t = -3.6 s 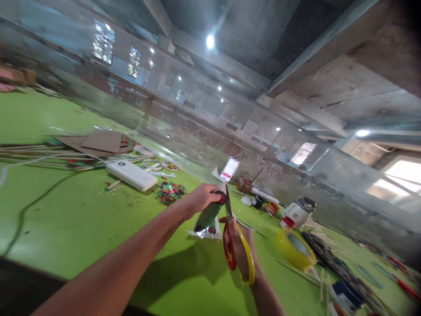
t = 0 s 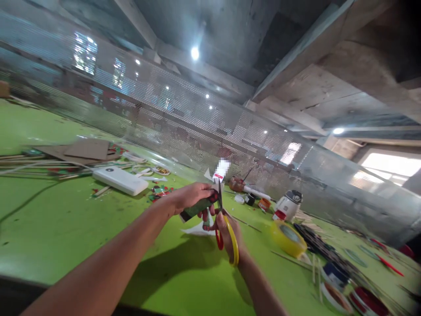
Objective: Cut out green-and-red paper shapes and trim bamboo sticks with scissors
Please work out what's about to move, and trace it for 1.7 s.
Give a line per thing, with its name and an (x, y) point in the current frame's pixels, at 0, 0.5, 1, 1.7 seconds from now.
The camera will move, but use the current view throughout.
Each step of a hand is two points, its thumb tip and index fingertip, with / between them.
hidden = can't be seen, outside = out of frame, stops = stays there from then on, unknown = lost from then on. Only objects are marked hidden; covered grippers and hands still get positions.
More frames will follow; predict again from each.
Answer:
left hand: (217, 194)/(219, 198) (216, 195)/(215, 201) (214, 197)/(213, 202) (213, 198)/(212, 204)

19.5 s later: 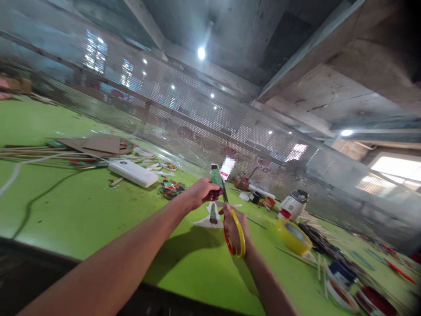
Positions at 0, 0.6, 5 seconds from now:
green-and-red printed paper piece: (216, 179) (219, 181) (221, 189)

